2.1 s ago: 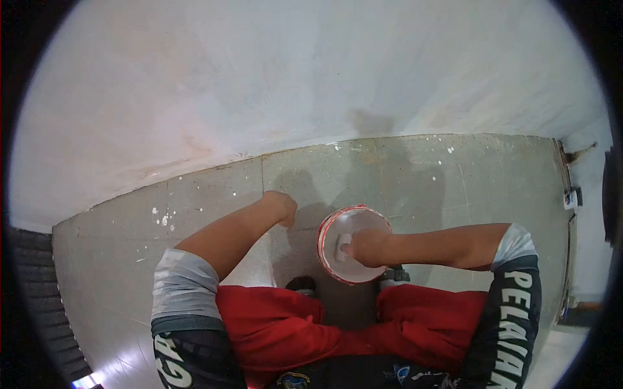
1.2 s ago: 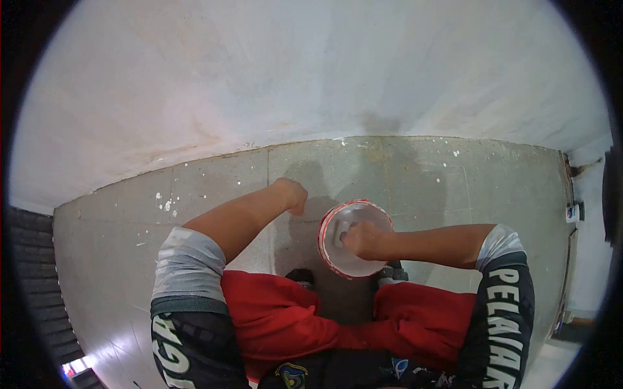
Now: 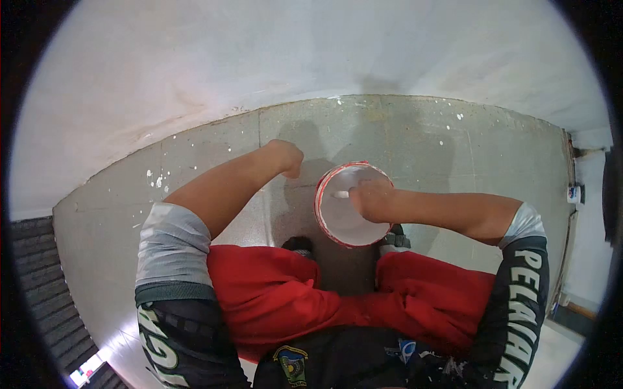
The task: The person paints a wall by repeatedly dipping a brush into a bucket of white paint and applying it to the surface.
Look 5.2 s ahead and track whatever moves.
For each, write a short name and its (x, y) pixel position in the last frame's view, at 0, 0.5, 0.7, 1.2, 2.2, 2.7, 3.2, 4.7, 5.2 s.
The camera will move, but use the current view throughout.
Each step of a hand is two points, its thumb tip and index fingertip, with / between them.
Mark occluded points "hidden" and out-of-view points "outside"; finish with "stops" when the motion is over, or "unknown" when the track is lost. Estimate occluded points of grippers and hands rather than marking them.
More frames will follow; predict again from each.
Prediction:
white paintbrush: (342, 194) (347, 191) (349, 193) (387, 208) hidden hidden hidden hidden hidden
left hand: (288, 170)/(286, 165) (285, 170)/(284, 165) (285, 169)/(284, 165) (287, 170)/(285, 165) (316, 170)/(314, 162) (308, 171)/(309, 165) (304, 174)/(303, 169) (308, 178)/(298, 175) (300, 178)/(295, 174)
right hand: (364, 203)/(347, 193) (363, 203)/(359, 202) (367, 197)/(367, 195) (412, 191)/(411, 201) unknown

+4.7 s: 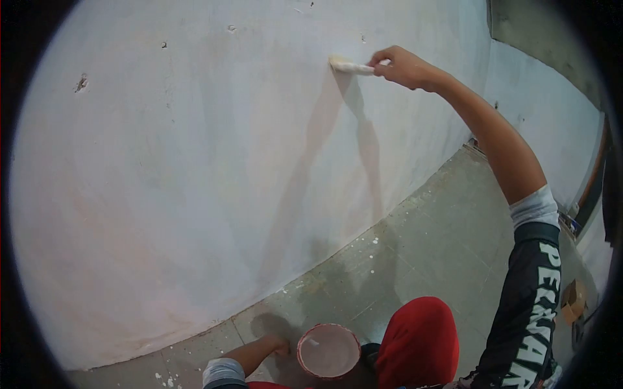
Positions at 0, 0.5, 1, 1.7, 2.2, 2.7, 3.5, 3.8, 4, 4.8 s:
white paintbrush: (354, 68) (368, 67) (380, 65) outside (300, 0) (266, 16) (267, 94) (245, 13) (253, 89) (245, 163)
right hand: (376, 58)/(374, 53) (391, 55)/(388, 51) (400, 68)/(397, 64) (358, 9)/(356, 6) (325, 10)/(328, 6) (283, 24)/(289, 13) (296, 92)/(302, 88) (259, 20)/(265, 8) (283, 82)/(287, 76) (277, 170)/(274, 184)

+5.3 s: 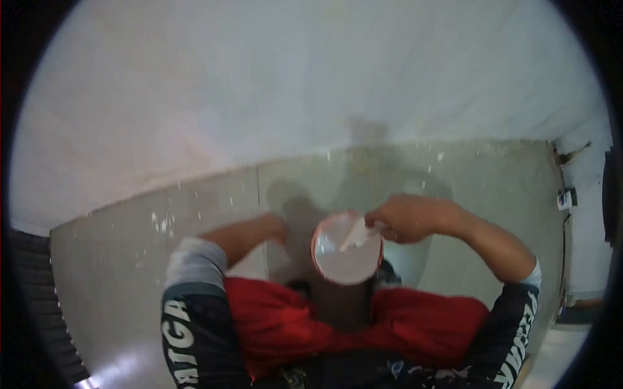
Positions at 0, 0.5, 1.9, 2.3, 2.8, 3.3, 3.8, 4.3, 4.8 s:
white paintbrush: (358, 234) (337, 241) (381, 243) (403, 247) hidden hidden hidden hidden outside
left hand: (279, 239)/(276, 236) (258, 262)/(251, 258) (241, 263)/(234, 256) (247, 263)/(246, 257) (263, 283)/(267, 276) (258, 285)/(264, 279) (276, 286)/(278, 280) stops
right hand: (387, 230)/(375, 223) (355, 250)/(350, 248) (404, 233)/(402, 239) (425, 246)/(414, 254) unknown

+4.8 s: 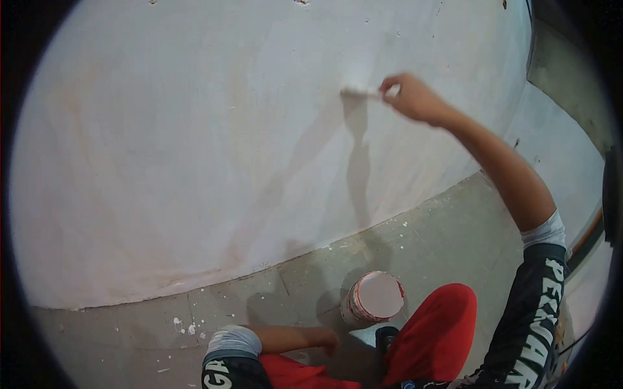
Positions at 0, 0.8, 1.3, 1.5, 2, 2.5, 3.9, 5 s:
white paintbrush: (364, 94) (372, 44) (351, 83) (356, 29) (343, 21) hidden (332, 193) (385, 261)
left hand: (329, 355)/(327, 349) (327, 348)/(326, 345) (330, 346)/(330, 342) (329, 346)/(327, 344) (327, 346)/(324, 341) (329, 345)/(328, 341) (319, 344)/(319, 339) (313, 349)/(315, 343)
right hand: (386, 94)/(385, 91) (391, 42)/(392, 43) (374, 81)/(372, 77) (374, 22)/(376, 21) (361, 31)/(363, 27) outside (365, 192)/(356, 184) (397, 252)/(392, 250)

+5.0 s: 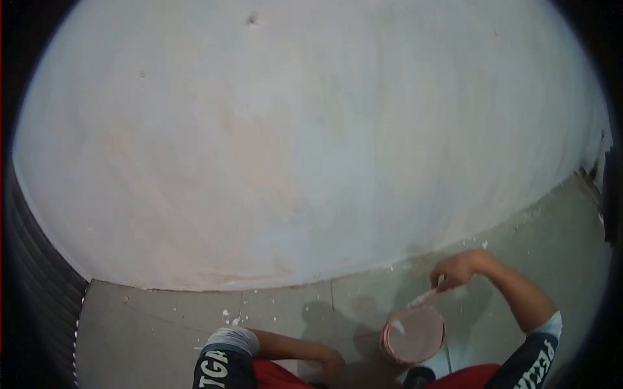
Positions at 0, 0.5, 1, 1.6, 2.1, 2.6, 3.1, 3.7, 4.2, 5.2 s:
white paintbrush: (422, 298) (422, 326) (405, 322) (404, 326) (422, 332) (428, 324) (419, 299) (373, 277) (339, 295) (350, 277)
left hand: (330, 370)/(338, 364) (316, 376)/(320, 370) (315, 372)/(319, 367) (319, 371)/(322, 364) (321, 371)/(323, 364) (324, 369)/(325, 362) (323, 367)/(322, 364) (322, 372)/(322, 367) (320, 370)/(322, 366) (319, 367)/(320, 364)
right hand: (439, 290)/(437, 284) (438, 318)/(437, 316) (420, 334)/(416, 331) (418, 339)/(415, 337) (439, 320)/(443, 324) (447, 312)/(449, 318) (435, 293)/(435, 304) (386, 276)/(392, 283) (351, 301)/(355, 311) (353, 282)/(352, 288)

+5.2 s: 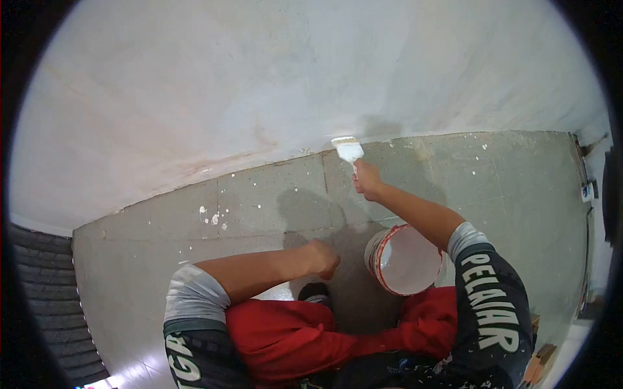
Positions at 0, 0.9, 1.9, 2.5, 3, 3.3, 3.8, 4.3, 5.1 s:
white paintbrush: (350, 153) (361, 126) (400, 95) (323, 62) (273, 29) (258, 14) (261, 7) (290, 62) hidden
left hand: (324, 269)/(323, 265) (323, 273)/(320, 269) (326, 271)/(324, 265) (333, 265)/(332, 258) (340, 283)/(346, 277) (334, 283)/(336, 277) (332, 284)/(334, 278) (334, 284)/(339, 277) (326, 284)/(334, 278)
right hand: (355, 159)/(353, 167) (367, 143)/(364, 148) (411, 111)/(410, 128) (338, 91)/(335, 107) (291, 40)/(284, 50) (276, 39)/(271, 59) (283, 15)/(278, 20) (301, 83)/(295, 96) unknown

